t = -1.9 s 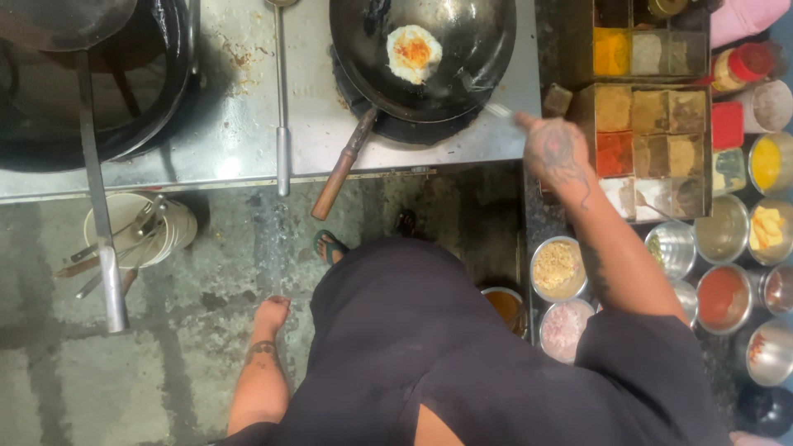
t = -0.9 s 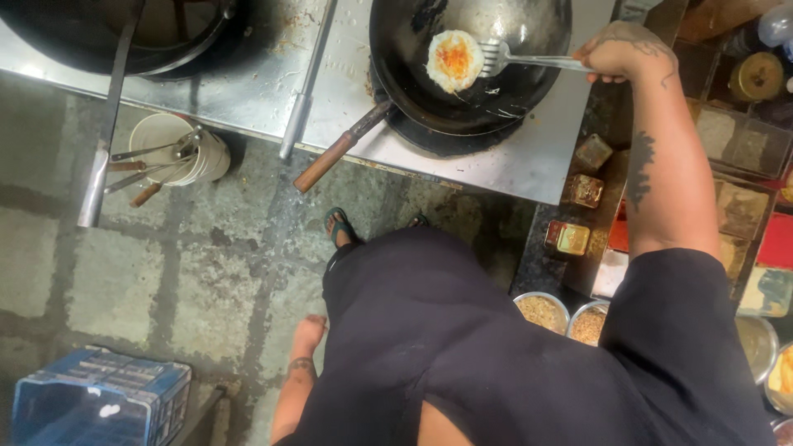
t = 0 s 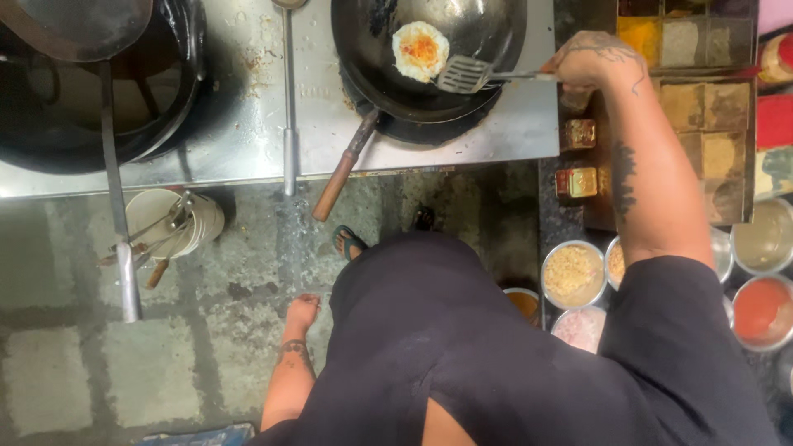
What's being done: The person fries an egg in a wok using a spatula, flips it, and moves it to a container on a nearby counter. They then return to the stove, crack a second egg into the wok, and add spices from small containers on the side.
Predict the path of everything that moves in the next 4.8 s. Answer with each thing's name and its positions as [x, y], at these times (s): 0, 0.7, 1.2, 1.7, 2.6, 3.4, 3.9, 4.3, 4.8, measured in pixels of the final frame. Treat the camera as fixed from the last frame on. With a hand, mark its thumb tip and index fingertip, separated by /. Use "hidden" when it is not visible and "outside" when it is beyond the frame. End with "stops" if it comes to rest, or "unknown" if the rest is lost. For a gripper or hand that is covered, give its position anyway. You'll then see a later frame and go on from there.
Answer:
slotted metal spatula: [496, 77] [412, 75] [469, 88] [520, 95] [531, 89] [530, 87] [524, 82] [529, 88] [526, 92]
black wok with wooden handle: [428, 43] [428, 43] [428, 43] [418, 39] [408, 54] [438, 56] [425, 39] [415, 34] [405, 32]
fried egg: [420, 51] [420, 51] [420, 51] [415, 66] [439, 62] [432, 81] [430, 50] [442, 50] [434, 44]
left hand: [319, 293]/[319, 293] [294, 286]/[295, 288] [341, 157]/[359, 153] [384, 188]/[387, 186] [392, 208]/[391, 202] [397, 207]/[398, 204] [387, 213]/[382, 207] [386, 208]/[380, 202] [381, 205]/[376, 199]
right hand: [578, 83]/[543, 70] [465, 103]/[454, 97] [499, 165]/[498, 157] [547, 181]/[545, 170] [557, 173]/[557, 161] [550, 172]/[550, 160] [550, 165]/[547, 153] [552, 170]/[549, 158] [548, 175]/[545, 165]

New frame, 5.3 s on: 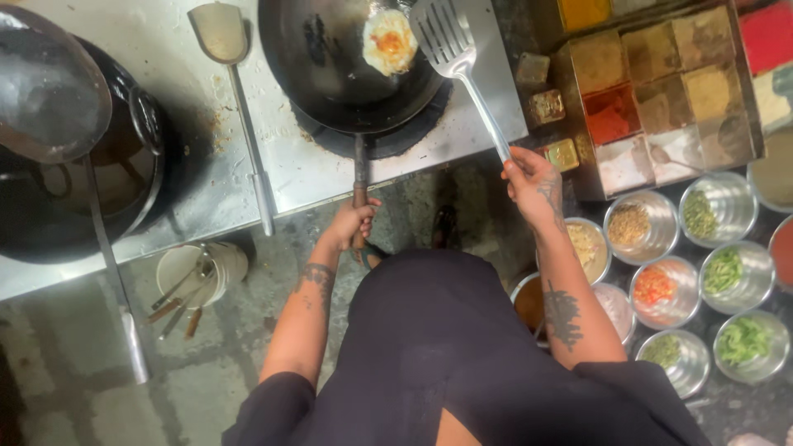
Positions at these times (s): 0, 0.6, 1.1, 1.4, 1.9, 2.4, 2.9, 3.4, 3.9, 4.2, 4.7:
slotted metal spatula: [467, 82] [473, 70] [484, 71] [478, 80] [481, 89] [489, 85] [509, 72] [516, 67] [527, 28] [491, 37] [485, 38]
black wok with wooden handle: [356, 50] [380, 53] [383, 65] [357, 63] [371, 61] [398, 69] [404, 75] [394, 88] [410, 75] [397, 63] [397, 63]
fried egg: [389, 42] [381, 81] [379, 89] [357, 65] [405, 56] [398, 83] [378, 80] [420, 72] [436, 71] [425, 67] [425, 67]
left hand: [372, 212]/[377, 204] [379, 222]/[390, 216] [386, 231]/[383, 230] [363, 229]/[354, 225] [383, 213]/[384, 206] [388, 216]/[395, 213] [408, 224]/[408, 215] [407, 229]/[396, 218] [396, 223]/[407, 215] [364, 271]/[364, 276] [342, 306]/[340, 307]
right hand: [505, 165]/[505, 151] [513, 154]/[513, 140] [525, 151]/[522, 137] [517, 157]/[516, 144] [520, 174]/[524, 160] [521, 173]/[525, 159] [547, 155]/[546, 143] [562, 145]/[561, 132] [595, 58]/[596, 60] [563, 60]/[561, 50] [556, 72]/[544, 48]

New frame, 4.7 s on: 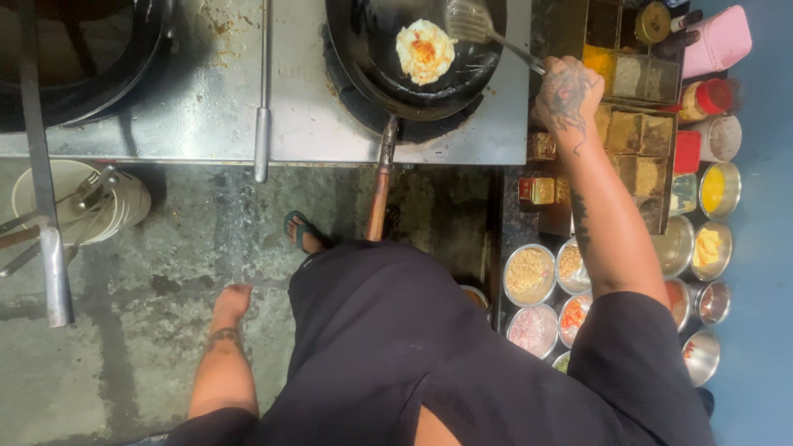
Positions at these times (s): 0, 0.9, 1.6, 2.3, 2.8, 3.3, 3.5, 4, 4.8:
slotted metal spatula: [501, 40] [511, 28] [512, 80] [528, 129] [541, 130] [529, 125] [529, 127] [508, 44] [500, 24]
fried egg: [425, 52] [425, 52] [425, 52] [425, 52] [425, 52] [425, 52] [425, 52] [425, 52] [421, 32]
left hand: [258, 273]/[250, 276] [291, 281]/[279, 282] [364, 192]/[364, 183] [382, 170]/[383, 182] [384, 162]/[387, 176] [351, 210]/[336, 217] [273, 242]/[259, 235] [294, 225]/[289, 223] [291, 279]/[287, 284]
right hand: [548, 96]/[546, 70] [559, 81]/[553, 71] [529, 156]/[534, 144] [530, 210]/[535, 198] [535, 210]/[545, 201] [527, 209]/[534, 198] [527, 205]/[531, 194] [551, 113]/[553, 97] [558, 22]/[563, 20]

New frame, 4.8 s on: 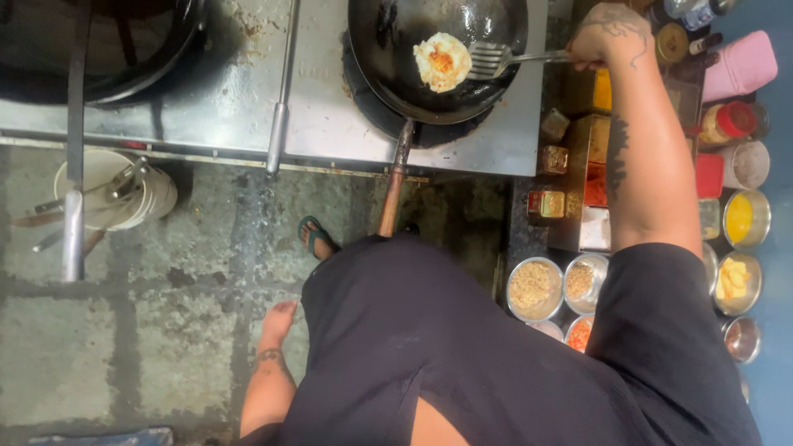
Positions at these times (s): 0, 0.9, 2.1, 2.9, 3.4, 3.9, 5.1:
slotted metal spatula: [518, 58] [518, 124] [544, 72] [493, 144] [512, 132] [494, 108] [524, 93]
fried egg: [442, 62] [425, 62] stops
left hand: [301, 291]/[297, 295] [300, 275]/[292, 274] [308, 278]/[299, 274] [259, 253]/[248, 249] [298, 277]/[287, 270] [310, 312]/[305, 309] [281, 271]/[275, 268]
right hand: [575, 58]/[580, 57] [568, 175]/[564, 162] [588, 132]/[593, 121] [513, 210]/[517, 203] [537, 199]/[542, 179] [535, 122]/[526, 116] [556, 147]/[560, 131]

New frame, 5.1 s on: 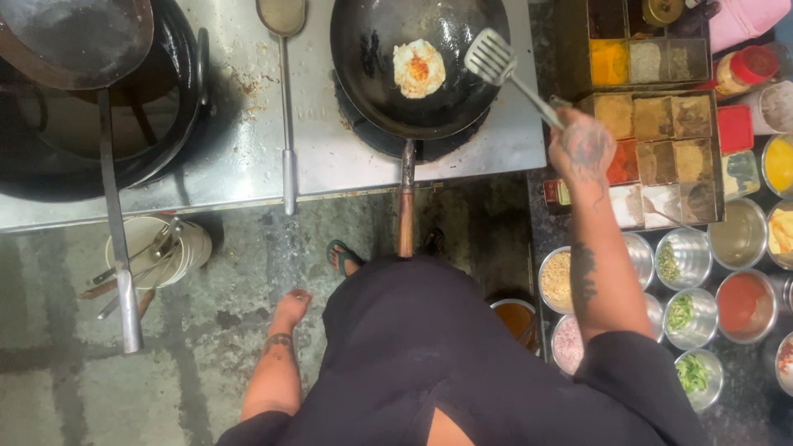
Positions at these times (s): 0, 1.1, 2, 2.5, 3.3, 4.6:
slotted metal spatula: [515, 82] [489, 114] [495, 99] [423, 100] [488, 72] outside
fried egg: [419, 68] [419, 68] [419, 68] [406, 56] [422, 64] [421, 74]
left hand: [314, 290]/[309, 288] [357, 328]/[350, 327] [330, 306]/[324, 303] [322, 303]/[315, 303] [349, 311]/[342, 311] [367, 307]/[360, 311]
right hand: [557, 128]/[558, 111] [556, 131]/[549, 116] [532, 112]/[540, 104] [474, 135]/[471, 124] [540, 85]/[537, 74] [539, 79]/[541, 66]

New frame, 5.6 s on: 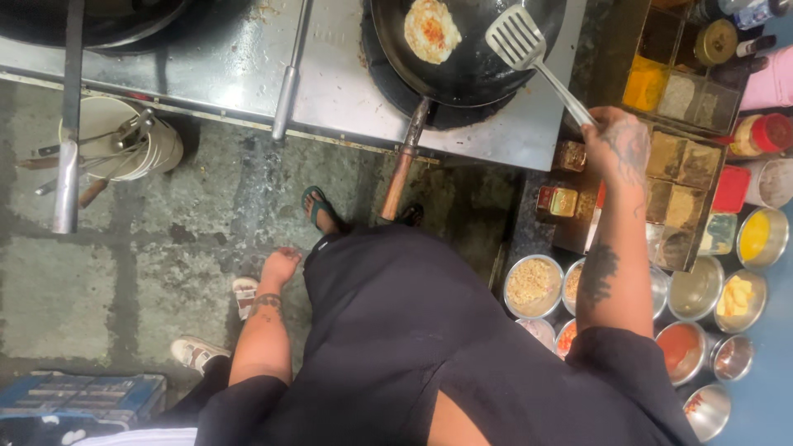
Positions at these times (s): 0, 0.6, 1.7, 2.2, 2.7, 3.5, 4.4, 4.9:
slotted metal spatula: [543, 68] [517, 64] [536, 71] [451, 57] [524, 74] [468, 73] [546, 61] [539, 78]
fried egg: [431, 31] [431, 31] [431, 31] [422, 11] [447, 37] [426, 22] [432, 24] [432, 24]
left hand: [304, 250]/[295, 245] [299, 273]/[290, 268] [297, 273]/[289, 268] [286, 274]/[279, 270] [287, 273]/[280, 268] [292, 281]/[283, 278] [290, 267]/[284, 267] [329, 231]/[326, 231]
right hand: [586, 125]/[591, 114] [575, 94]/[575, 82] [575, 105]/[579, 98] [490, 107]/[492, 100] [555, 110]/[559, 106] [523, 112]/[524, 99] [581, 133]/[585, 128] [576, 150]/[581, 142]

